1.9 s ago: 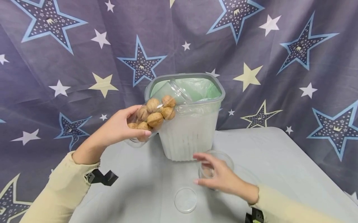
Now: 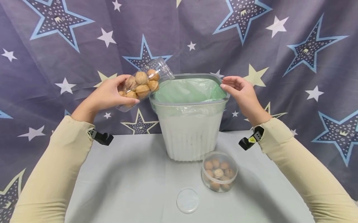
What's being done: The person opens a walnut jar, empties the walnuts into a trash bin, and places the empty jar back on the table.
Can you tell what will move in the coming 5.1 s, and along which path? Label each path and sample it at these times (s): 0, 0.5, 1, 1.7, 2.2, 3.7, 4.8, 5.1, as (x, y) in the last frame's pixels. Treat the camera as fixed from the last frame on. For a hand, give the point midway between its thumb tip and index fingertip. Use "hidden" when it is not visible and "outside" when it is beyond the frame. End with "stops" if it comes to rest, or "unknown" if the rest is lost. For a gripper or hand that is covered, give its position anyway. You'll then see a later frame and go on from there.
tall clear plastic jar: (144, 84) (145, 82) (147, 80) (149, 79) (154, 76) stops
bunch of walnuts: (139, 85) (141, 83) (146, 82) (148, 80) (152, 78) (153, 77) (155, 76) (156, 76)
left hand: (135, 92) (136, 88) (138, 86) (139, 84) (144, 82) (142, 78) (142, 76) (144, 76)

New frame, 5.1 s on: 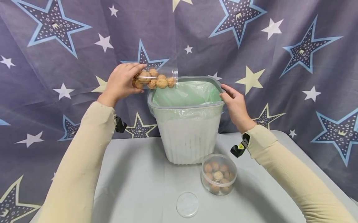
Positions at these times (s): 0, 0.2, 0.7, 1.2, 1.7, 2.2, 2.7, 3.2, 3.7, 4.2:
bunch of walnuts: (153, 79) (154, 79) (157, 81) (161, 81) (160, 82) (159, 81) (159, 81) (157, 84) stops

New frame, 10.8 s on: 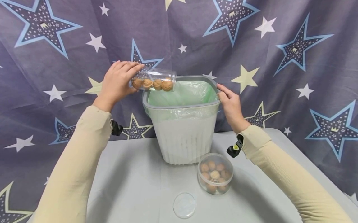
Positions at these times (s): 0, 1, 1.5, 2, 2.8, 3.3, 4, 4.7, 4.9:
tall clear plastic jar: (152, 79) (151, 80) (151, 79) (152, 79) (153, 80) (152, 80) (154, 80) (151, 72) (146, 69)
bunch of walnuts: (153, 84) (157, 85) (156, 84) (157, 85) (161, 86) (176, 88) hidden hidden hidden

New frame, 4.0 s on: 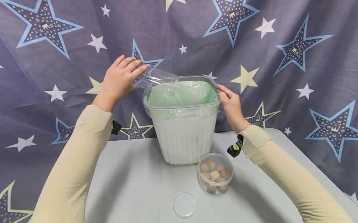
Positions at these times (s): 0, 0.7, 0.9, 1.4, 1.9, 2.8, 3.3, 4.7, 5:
tall clear plastic jar: (155, 80) (151, 72) (146, 69) (124, 72) (126, 88) (129, 117) (135, 133) (139, 146) (139, 146)
left hand: (138, 73) (137, 73) (132, 74) (124, 83) (126, 98) (131, 126) (137, 139) (139, 151) (140, 151)

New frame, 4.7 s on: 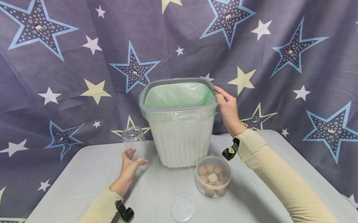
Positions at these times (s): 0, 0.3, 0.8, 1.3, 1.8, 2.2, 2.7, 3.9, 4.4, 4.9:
left hand: (136, 154) (136, 154) (132, 152) (125, 149) (123, 149) (132, 156) (158, 166) (190, 168) (196, 165) (199, 169)
right hand: (212, 91) (212, 91) (212, 91) (214, 93) (219, 124) (221, 143) (220, 160) (218, 169) (218, 169) (217, 171)

